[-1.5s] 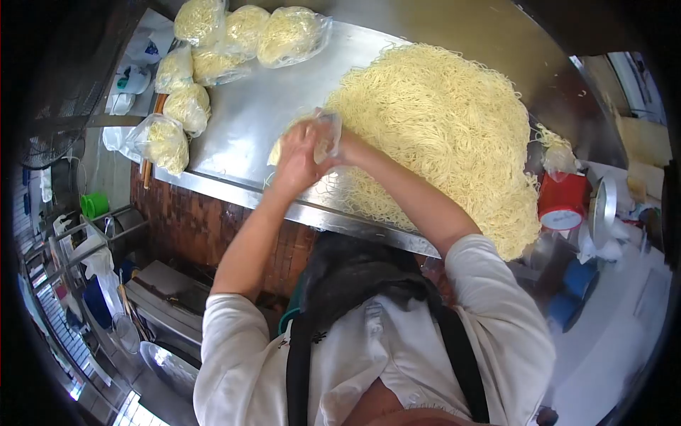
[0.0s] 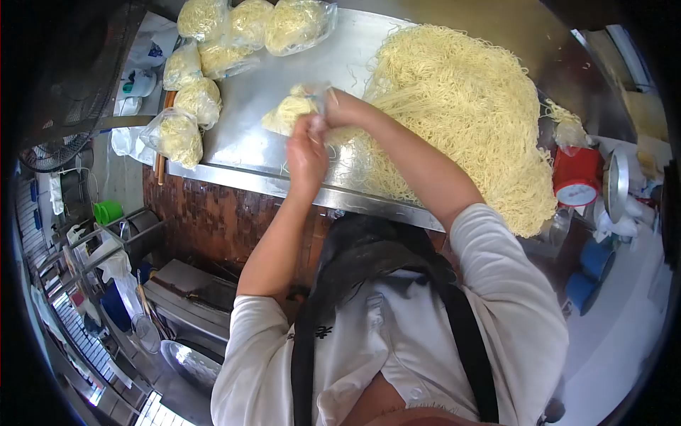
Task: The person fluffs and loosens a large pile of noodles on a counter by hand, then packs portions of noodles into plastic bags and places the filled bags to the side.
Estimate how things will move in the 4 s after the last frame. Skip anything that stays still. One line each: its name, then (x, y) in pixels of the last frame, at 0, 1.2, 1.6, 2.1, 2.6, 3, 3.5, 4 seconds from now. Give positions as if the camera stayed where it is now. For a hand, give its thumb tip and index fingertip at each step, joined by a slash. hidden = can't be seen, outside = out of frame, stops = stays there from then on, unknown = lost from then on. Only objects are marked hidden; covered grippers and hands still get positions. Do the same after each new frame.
clear plastic noodle bag: (295, 113) (316, 142) (312, 140) (310, 151) (319, 146) (328, 141) (323, 142) (317, 141)
left hand: (317, 122)/(318, 123) (327, 125)/(324, 109) (297, 147)/(288, 138) (296, 178)/(288, 160) (299, 130)/(310, 138) (297, 135)/(308, 134) (313, 151)/(311, 144) (332, 157)/(332, 155)
right hand: (307, 112)/(304, 106) (343, 128)/(332, 106) (457, 103)/(445, 89) (516, 82)/(520, 72) (329, 167)/(332, 148) (366, 132)/(361, 110) (437, 110)/(432, 97) (356, 159)/(348, 151)

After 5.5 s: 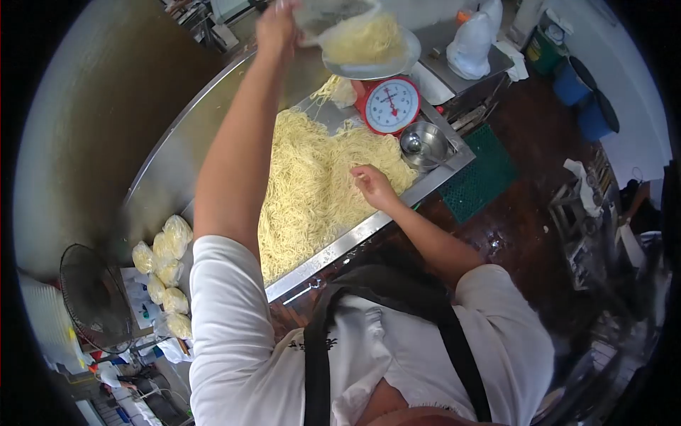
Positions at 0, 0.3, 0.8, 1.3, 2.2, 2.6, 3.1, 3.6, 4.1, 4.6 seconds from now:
clear plastic noodle bag: (356, 38) (369, 47) (372, 49) (295, 72) (175, 284) stops
clear plastic noodle bag: hidden hidden hidden hidden hidden hidden (485, 7) (325, 93) (225, 301) (211, 326)
large pile of yellow noodles: (314, 186) (314, 186) (314, 186) (314, 186) (314, 186) (314, 186) (314, 186) (314, 186) (314, 186) (291, 189)
left hand: (286, 1)/(302, 6) (296, 16)/(310, 23) (324, 18)/(294, 18) (249, 27)/(263, 24) (239, 230)/(239, 221) (326, 210)/(325, 203) (347, 181)/(343, 177) (276, 146)/(306, 146) (202, 304)/(199, 294) (192, 323)/(190, 319)
right hand: (356, 180)/(353, 173) (385, 188)/(383, 183) (397, 183)/(392, 179) (372, 195)/(369, 192) (323, 214)/(324, 211) (483, 46)/(489, 40) (494, 3)/(496, 1) (359, 128)/(359, 129) (221, 249)/(208, 241) (233, 237)/(223, 234)

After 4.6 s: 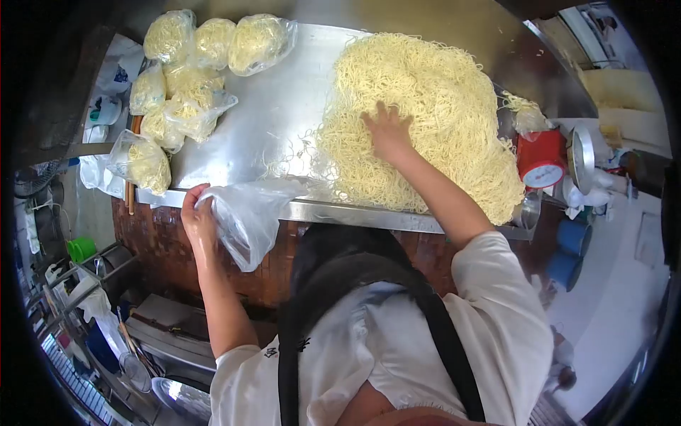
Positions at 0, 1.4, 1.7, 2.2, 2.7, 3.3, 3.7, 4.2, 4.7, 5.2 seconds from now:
clear plastic noodle bag: (248, 218) (318, 103) (305, 93) (313, 104) (324, 120) (288, 126) (296, 130) (304, 126) (313, 127) (317, 147)
large pile of yellow noodles: (417, 122) (424, 116) (424, 116) (424, 116) (427, 121) (413, 126) (423, 119) (423, 119) (423, 119) (433, 124)
left hand: (210, 195)/(208, 186) (311, 139)/(310, 128) (323, 129)/(320, 125) (357, 145)/(352, 138) (314, 124)/(316, 106) (285, 154)/(285, 127) (331, 146)/(332, 147) (338, 130)/(331, 132) (352, 136)/(356, 106) (319, 139)/(320, 125)
right hand: (379, 130)/(368, 112) (340, 137)/(334, 117) (315, 109)/(315, 90) (316, 107)/(319, 90) (374, 115)/(365, 97) (410, 109)/(394, 90) (300, 127)/(294, 122) (325, 136)/(315, 124) (362, 146)/(347, 132) (349, 124)/(339, 102)

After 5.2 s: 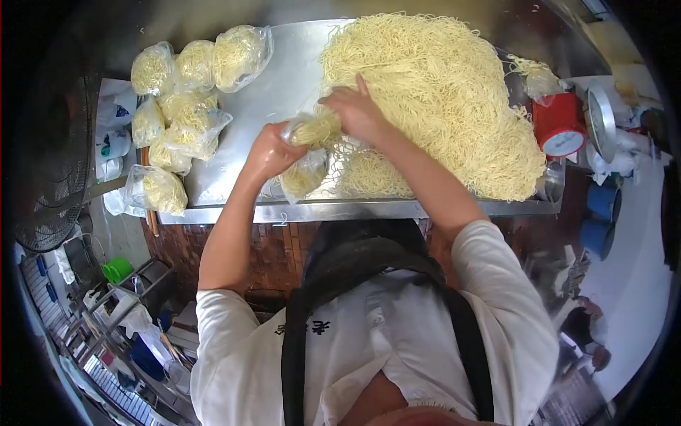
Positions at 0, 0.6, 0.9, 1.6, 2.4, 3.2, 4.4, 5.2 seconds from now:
clear plastic noodle bag: (305, 154) (300, 138) (295, 136) (304, 139) (303, 140) (339, 142) (617, 144) (617, 144)
large pile of yellow noodles: (431, 104) (427, 101) (437, 103) (437, 103) (437, 103) (437, 103) (457, 112) (503, 158)
left hand: (304, 147)/(304, 132) (288, 144)/(292, 122) (285, 169)/(283, 162) (263, 132)/(268, 135) (324, 149)/(320, 147) (296, 118)/(301, 130) (434, 129)/(430, 105) (632, 128)/(628, 93)
right hand: (339, 122)/(324, 101) (469, 47)/(465, 31) (319, 150)/(310, 135) (336, 136)/(333, 119) (355, 133)/(360, 138) (391, 124)/(384, 116) (515, 137)/(514, 121) (589, 105)/(596, 79)

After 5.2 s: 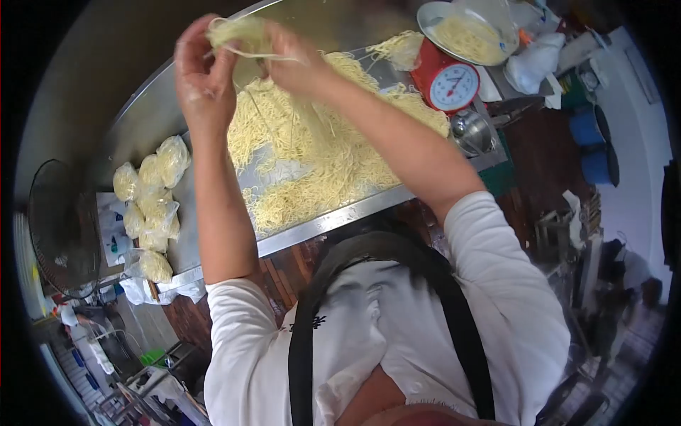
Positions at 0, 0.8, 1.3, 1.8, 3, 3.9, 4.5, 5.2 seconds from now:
clear plastic noodle bag: (472, 34) (472, 34) (472, 34) hidden (490, 29) (377, 68) (174, 198) (172, 197)
large pile of yellow noodles: (319, 144) (314, 145) (323, 144) (324, 132) (336, 132) stops
left hand: (232, 43)/(223, 28) (260, 57)/(254, 38) (327, 40)/(318, 50) (345, 146)/(342, 151) outside outside (165, 190)/(161, 188) (353, 138)/(336, 123)
right hand: (260, 57)/(251, 37) (295, 60)/(294, 43) (301, 100)/(298, 68) unknown

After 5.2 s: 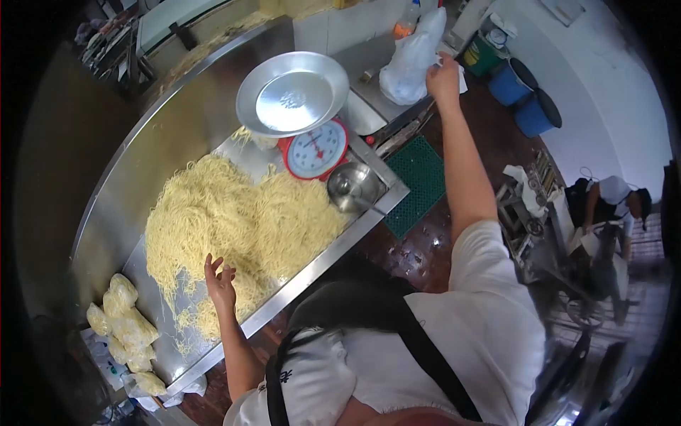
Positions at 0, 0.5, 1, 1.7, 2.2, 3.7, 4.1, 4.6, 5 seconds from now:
clear plastic noodle bag: hidden (438, 37) (215, 297) (174, 370) (146, 346) (162, 322) (143, 343) (147, 339) (157, 327)
large pile of yellow noodles: (236, 229) (236, 229) (236, 229) (215, 239) (169, 289) (181, 270) (186, 272) (210, 260) (171, 278)
left hand: (225, 266)/(209, 255) (262, 244)/(247, 230) (181, 270)/(205, 262) (155, 375)/(158, 369) (125, 344)/(127, 343) (166, 313)/(155, 303) (139, 343)/(134, 332) (147, 343)/(141, 330) (174, 329)/(169, 327)
right hand: (432, 66)/(441, 51) (465, 17)/(463, 15) (252, 290)/(249, 289) (161, 268)/(152, 269) (79, 273)/(72, 263) (180, 312)/(169, 305) (172, 275)/(169, 275) (193, 197)/(192, 192) (177, 318)/(170, 318)

